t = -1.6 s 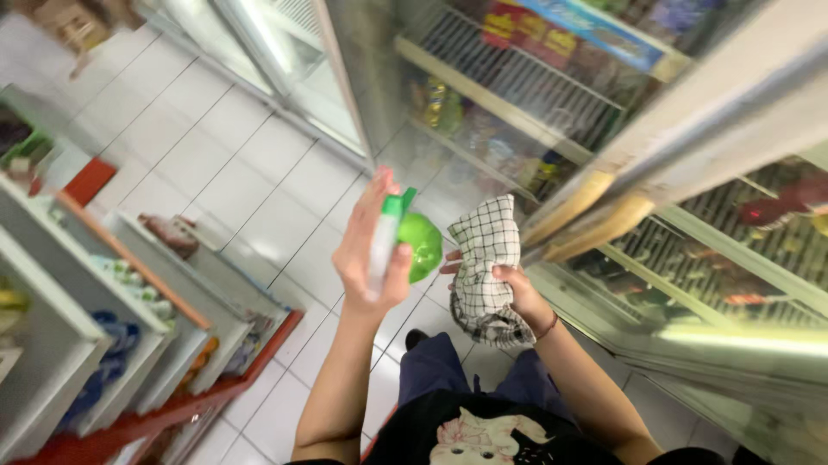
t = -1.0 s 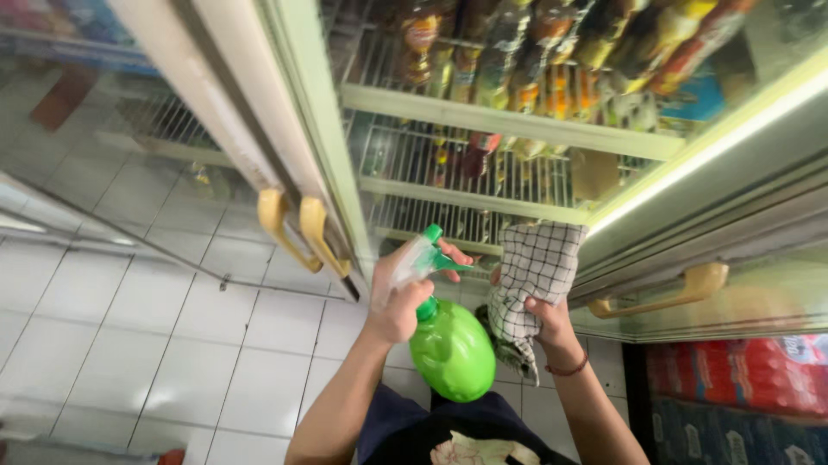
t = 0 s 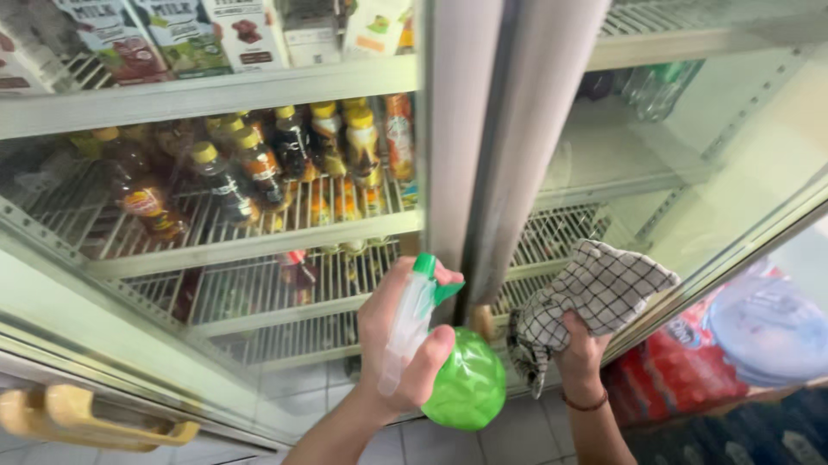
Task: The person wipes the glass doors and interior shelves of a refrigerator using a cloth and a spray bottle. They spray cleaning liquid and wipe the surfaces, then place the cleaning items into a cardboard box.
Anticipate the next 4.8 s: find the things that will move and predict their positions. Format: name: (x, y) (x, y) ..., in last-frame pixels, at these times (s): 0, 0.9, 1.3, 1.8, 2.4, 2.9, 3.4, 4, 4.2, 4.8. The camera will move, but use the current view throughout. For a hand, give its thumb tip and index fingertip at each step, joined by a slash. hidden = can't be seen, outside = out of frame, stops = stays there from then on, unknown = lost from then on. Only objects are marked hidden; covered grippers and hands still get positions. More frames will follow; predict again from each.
green spray bottle: (453, 364) outside outside outside outside (731, 354) (749, 388) (590, 409) outside outside
black and white checkered cloth: (591, 300) (797, 211) outside outside outside (820, 272) (818, 283) (614, 327) (509, 362) outside
left hand: (443, 328)/(442, 274) outside outside outside outside/(799, 266) (664, 324)/(646, 322) (736, 351)/(703, 334) (577, 402)/(566, 411) outside outside
right hand: (569, 315)/(585, 285) (782, 233)/(772, 192) outside outside outside (810, 289)/(818, 258) (813, 296)/(815, 269) (610, 358)/(601, 322) (512, 397)/(501, 347) outside/(231, 463)

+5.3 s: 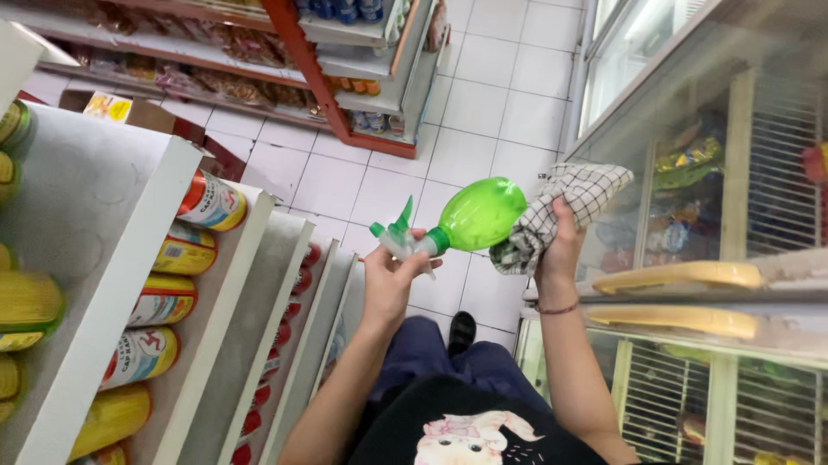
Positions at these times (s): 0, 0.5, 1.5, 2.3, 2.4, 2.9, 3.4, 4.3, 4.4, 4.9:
green spray bottle: (470, 220) (389, 40) outside outside outside outside outside stops
black and white checkered cloth: (556, 207) (467, 76) outside outside outside outside outside outside outside (507, 81)
left hand: (422, 253)/(421, 234) (362, 85)/(361, 79) outside outside/(346, 1) outside outside outside outside outside outside
right hand: (562, 202)/(560, 190) (472, 70)/(460, 67) outside outside outside outside outside outside outside (555, 43)/(555, 37)

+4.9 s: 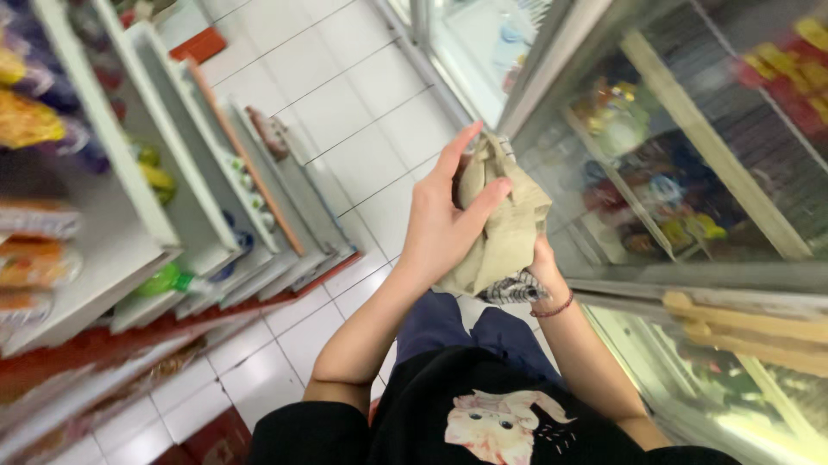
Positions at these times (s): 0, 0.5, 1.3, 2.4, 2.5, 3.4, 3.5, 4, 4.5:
black and white checkered cloth: (511, 288) outside outside outside outside outside outside hidden hidden
beige cloth: (501, 222) outside outside outside hidden hidden hidden hidden hidden
left hand: (503, 188)/(478, 130) outside outside unknown
right hand: (523, 220)/(502, 197) outside outside outside outside unknown

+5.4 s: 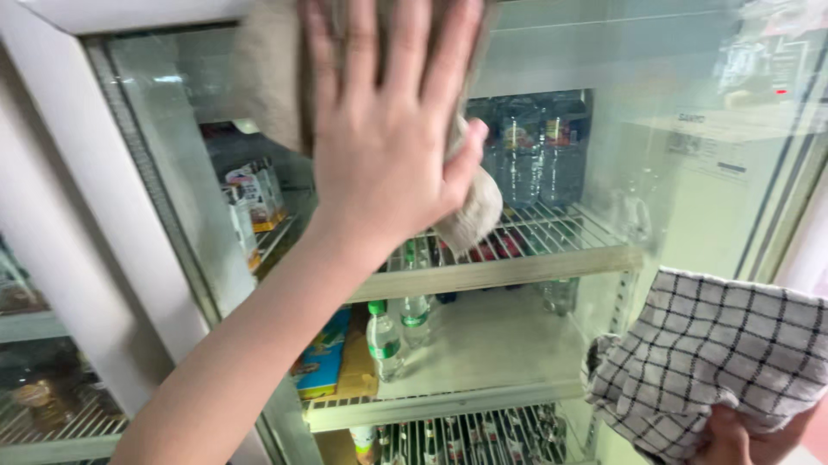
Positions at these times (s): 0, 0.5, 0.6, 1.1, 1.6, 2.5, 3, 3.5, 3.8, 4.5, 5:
black and white checkered cloth: (705, 362) (808, 372) (816, 376) (799, 420) (795, 417) outside (738, 441) (650, 439) (605, 443) outside outside
beige cloth: (369, 97) (575, 98) (709, 167) (752, 163) (679, 226) (667, 382) (579, 399) (455, 355) (314, 375) (305, 369) (405, 372)
left hand: (465, 126)/(454, 22) (691, 121)/(701, 36) (734, 236)/(811, 161) (806, 224)/outside (730, 223)/(776, 150) (692, 417)/(757, 391) (628, 400)/(679, 380) (503, 397)/(530, 370) (354, 388)/(370, 345) (362, 394)/(360, 363) (448, 404)/(457, 372)
right hand: (738, 379)/(781, 334) (816, 401)/outside (821, 412)/outside outside outside outside outside/(822, 439) outside/(733, 430) outside/(674, 435) outside outside

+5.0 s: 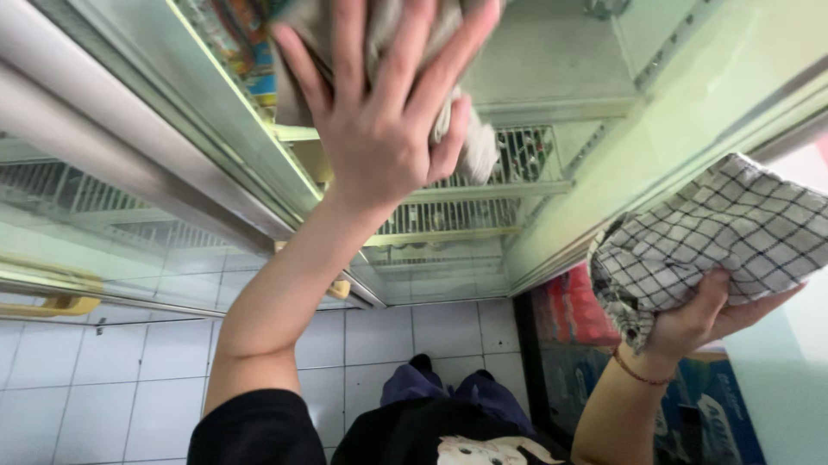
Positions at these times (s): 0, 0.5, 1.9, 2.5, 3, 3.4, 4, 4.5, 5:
black and white checkered cloth: (709, 245) (778, 277) (647, 293) (539, 292) (498, 288) (511, 298) (502, 303) (500, 301) (532, 312)
beige cloth: (382, 65) (543, 192) (524, 206) (326, 230) (374, 263) (420, 276) (385, 276) (421, 277) (483, 284)
left hand: (441, 114)/(460, 67) (551, 195)/(598, 199) (530, 236)/(551, 212) (372, 232)/(339, 221) (406, 253)/(392, 239) (431, 266)/(434, 273) (406, 270)/(384, 260) (439, 277)/(437, 264) (496, 283)/(508, 277)
right hand: (715, 273)/(802, 259) (769, 304)/outside (646, 311)/(699, 284) (537, 306)/(573, 281) (497, 300)/(520, 282) (508, 307)/(530, 297) (498, 313)/(521, 301) (496, 314)/(519, 303) (528, 319)/(552, 313)

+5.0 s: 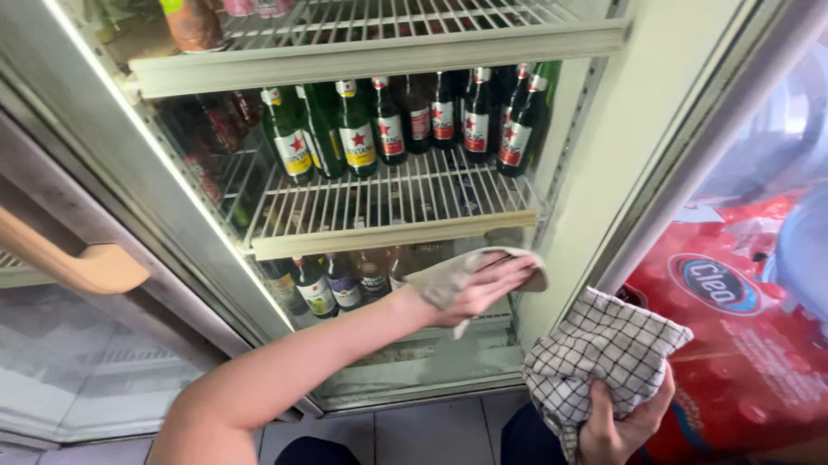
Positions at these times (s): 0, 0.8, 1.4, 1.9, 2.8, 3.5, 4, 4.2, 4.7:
black and white checkered cloth: (602, 359) (634, 351) (617, 361) (591, 372) (488, 394) (436, 394) (424, 403) (419, 403) (428, 409)
beige cloth: (476, 278) (548, 155) (558, 307) (526, 257) (320, 280) (262, 292) (259, 359) (254, 323) (316, 391)
left hand: (506, 271)/(532, 250) (575, 169)/(579, 141) (574, 307)/(608, 302) (506, 251)/(532, 233) (318, 294)/(320, 270) (267, 286)/(251, 265) (267, 354)/(217, 356) (270, 325)/(216, 323) (321, 382)/(288, 393)
right hand: (597, 380)/(653, 354) (635, 367)/(680, 339) (622, 378)/(661, 350) (591, 389)/(628, 362) (487, 412)/(515, 378) (436, 414)/(459, 377) (427, 422)/(444, 385) (422, 421)/(437, 385) (431, 428)/(446, 389)

